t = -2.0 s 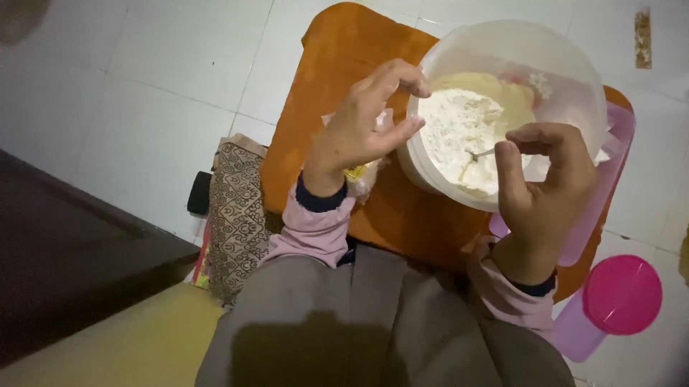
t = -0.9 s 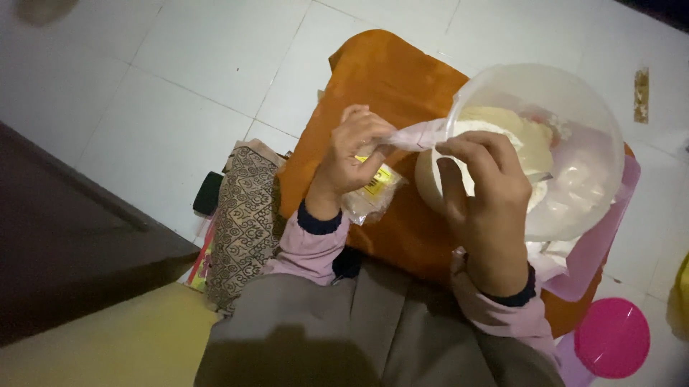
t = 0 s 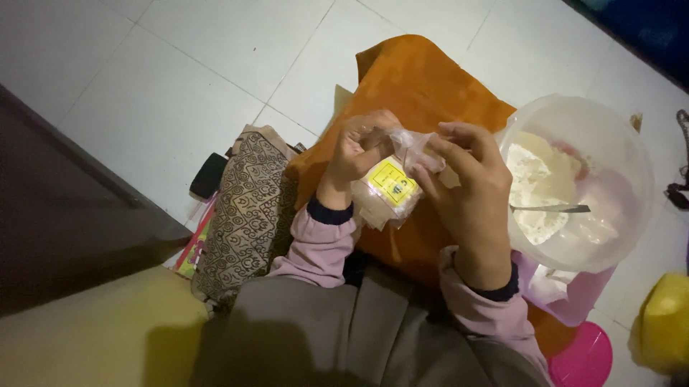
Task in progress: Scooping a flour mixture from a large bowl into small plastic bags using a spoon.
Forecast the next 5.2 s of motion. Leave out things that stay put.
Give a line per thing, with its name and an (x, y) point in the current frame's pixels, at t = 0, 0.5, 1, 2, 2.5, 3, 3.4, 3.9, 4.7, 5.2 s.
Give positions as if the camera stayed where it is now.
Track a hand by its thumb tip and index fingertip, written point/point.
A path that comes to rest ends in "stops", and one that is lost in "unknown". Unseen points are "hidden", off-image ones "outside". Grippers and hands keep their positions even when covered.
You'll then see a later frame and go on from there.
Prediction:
small clear zip bag with red seal line: hidden hidden hidden (632, 195) (633, 202) (623, 177) (607, 192) (603, 191) (594, 190) (595, 192)
unlabeled clear pack of small plastic bags: (411, 147) (410, 144) (413, 143) (448, 150) (463, 160) stops
left hand: (396, 141)/(404, 142) (402, 142)/(407, 144) (409, 142)/(408, 142) (452, 130)/(453, 116) (623, 201)/(657, 172) (605, 169)/(629, 143) (608, 209)/(624, 193) (601, 200)/(604, 193) (603, 196)/(602, 196) (615, 216)/(599, 202)
right hand: (416, 157)/(430, 145) (426, 151)/(425, 154) (437, 148)/(435, 152) (666, 186)/(659, 188) (653, 198)/(666, 190) (639, 198)/(680, 179) (612, 201)/(657, 183) (615, 202)/(649, 181) (602, 201)/(639, 192) (591, 205)/(621, 205)

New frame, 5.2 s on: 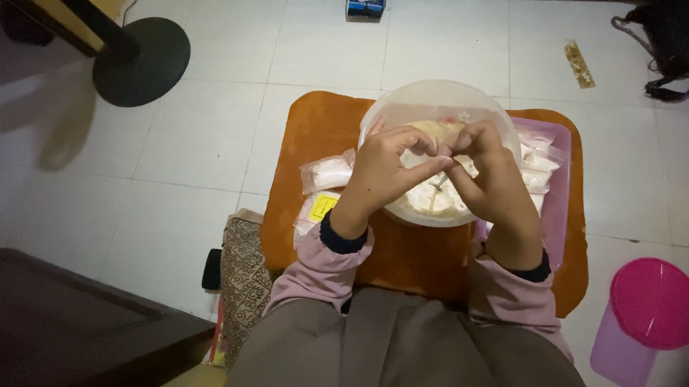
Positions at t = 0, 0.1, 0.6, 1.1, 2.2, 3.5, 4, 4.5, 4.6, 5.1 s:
left hand: (447, 161)/(435, 156) (442, 158)/(434, 157) (441, 159)/(436, 158) (436, 165)/(433, 163) (423, 154)/(421, 159) (441, 162)/(438, 133) (440, 158)/(440, 128) (448, 164)/(444, 125) stops
right hand: (446, 159)/(463, 148) (447, 158)/(463, 150) (451, 157)/(464, 154) (444, 161)/(458, 154) (445, 157)/(432, 159) (444, 163)/(437, 151) (446, 161)/(437, 156) (452, 157)/(440, 159) stops

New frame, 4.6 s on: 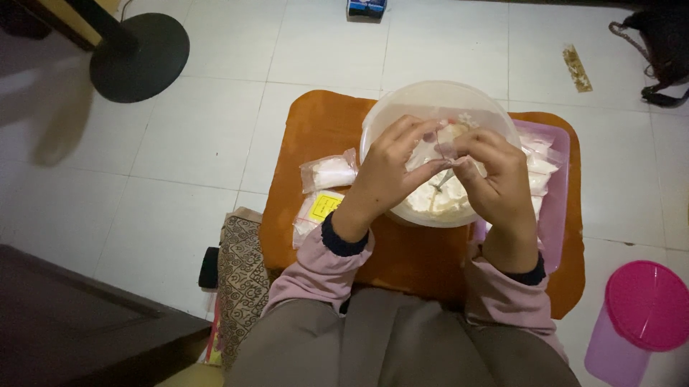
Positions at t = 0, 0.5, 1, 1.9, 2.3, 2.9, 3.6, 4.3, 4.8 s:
long metal spoon: (446, 176) (446, 176) (446, 176) (449, 168) (447, 168) (529, 139) (541, 130) (472, 152) (554, 133)
small clear zip bag with red seal line: (437, 145) (438, 144) (433, 142) (424, 136) (425, 136) (432, 146) (435, 146) (429, 146) (423, 136)
left hand: (451, 163)/(447, 125) (451, 162)/(445, 126) (446, 157)/(438, 124) (439, 147)/(428, 118) (438, 146)/(427, 118) (450, 157)/(441, 131) (448, 162)/(444, 134) (448, 158)/(446, 128) (437, 146)/(432, 120)
right hand: (453, 156)/(442, 160) (450, 154)/(447, 158) (532, 139)/(488, 124) (456, 158)/(456, 165) (453, 152)/(441, 164) (622, 119)/(586, 132) (660, 105)/(620, 117) (519, 171)/(494, 155) (680, 169)/(624, 176)

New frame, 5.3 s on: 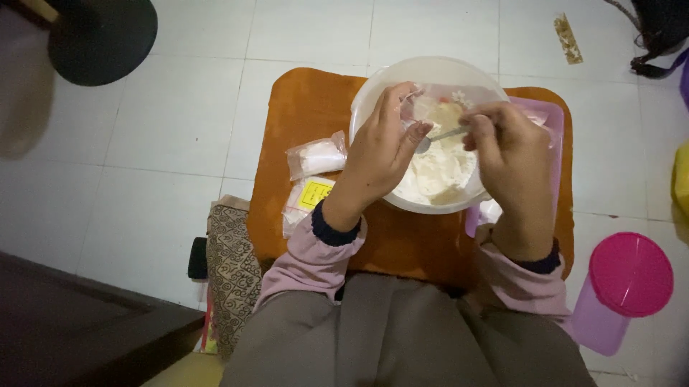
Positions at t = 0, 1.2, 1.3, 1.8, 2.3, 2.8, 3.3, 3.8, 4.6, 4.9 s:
long metal spoon: (461, 130) (534, 116) (535, 116) (550, 112) (568, 103) (509, 119) (536, 126) (482, 121) (452, 128) (501, 112)
small clear zip bag with red seal line: (416, 112) (426, 116) (427, 116) (430, 118) (432, 120) (430, 123) (417, 108) (403, 116) (402, 116) (408, 117)
left hand: (426, 121)/(417, 86) (434, 129)/(422, 95) (435, 128)/(424, 95) (440, 131)/(430, 103) (440, 137)/(432, 107) (441, 138)/(438, 105) (428, 120)/(417, 90) (414, 127)/(406, 96) (417, 126)/(406, 94) (423, 129)/(414, 95)
right hand: (478, 115)/(466, 120) (591, 97)/(575, 102) (593, 99)/(578, 101) (614, 96)/(601, 99) (655, 80)/(632, 86) (558, 98)/(545, 107) (657, 170)/(600, 157) (524, 96)/(511, 96) (477, 101)/(465, 100) (553, 83)/(539, 83)

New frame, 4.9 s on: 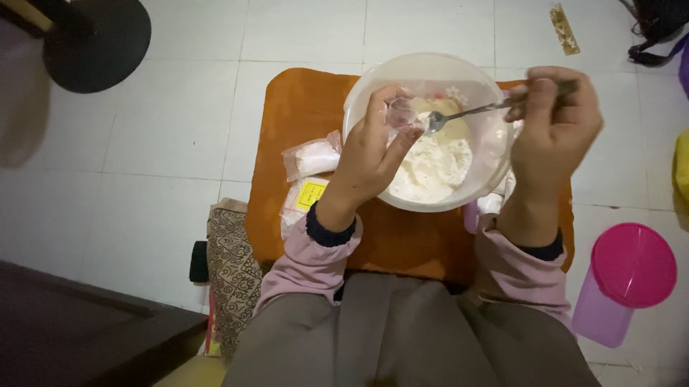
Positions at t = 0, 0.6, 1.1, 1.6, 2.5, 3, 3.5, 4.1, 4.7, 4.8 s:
long metal spoon: (494, 106) (569, 92) (526, 103) (481, 156) (468, 152) (478, 155) (480, 161) (504, 150) (428, 134) (420, 153)
small clear zip bag with red seal line: (401, 115) (422, 120) (424, 120) (417, 114) (416, 118) (411, 117) (410, 117) (405, 116) (385, 107) (385, 107)
left hand: (415, 126)/(406, 93) (434, 139)/(426, 100) (436, 139)/(429, 102) (430, 130)/(423, 92) (430, 135)/(426, 89) (431, 132)/(428, 93) (426, 126)/(429, 98) (420, 124)/(419, 93) (390, 118)/(392, 87) (392, 119)/(392, 88)
right hand: (545, 76)/(531, 76) (666, 59)/(642, 61) (603, 67)/(579, 75) (508, 159)/(494, 174) (503, 150)/(490, 157) (509, 174)/(507, 170) (506, 193)/(502, 189) (554, 197)/(555, 192) (431, 113)/(433, 127) (422, 136)/(423, 138)

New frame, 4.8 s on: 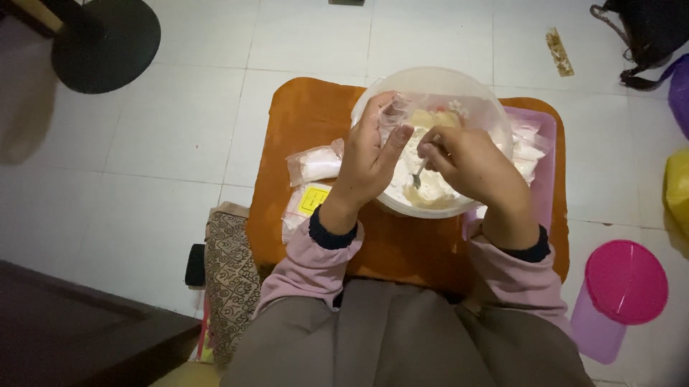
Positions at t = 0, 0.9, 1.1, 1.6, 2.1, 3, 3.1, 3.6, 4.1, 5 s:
long metal spoon: (424, 162) (503, 123) (533, 123) (559, 116) (473, 155) (499, 128) (478, 126) (428, 162) (506, 114) (494, 150)
small clear zip bag with red seal line: (394, 116) (400, 119) (410, 124) (428, 132) (427, 132) (407, 138) (404, 133) (406, 133) (407, 132) (420, 128)
left hand: (401, 127)/(401, 99) (413, 128)/(406, 98) (426, 133)/(417, 109) (443, 148)/(435, 116) (442, 146)/(439, 113) (415, 153)/(420, 126) (410, 145)/(414, 117) (416, 146)/(418, 118) (419, 147)/(416, 114) (435, 144)/(431, 113)
right hand: (426, 147)/(427, 148) (553, 100)/(539, 107) (598, 101)/(579, 110) (647, 93)/(614, 101) (512, 172)/(495, 163) (550, 114)/(530, 118) (512, 105)/(496, 112) (432, 148)/(430, 150) (554, 81)/(542, 84) (543, 159)/(534, 167)

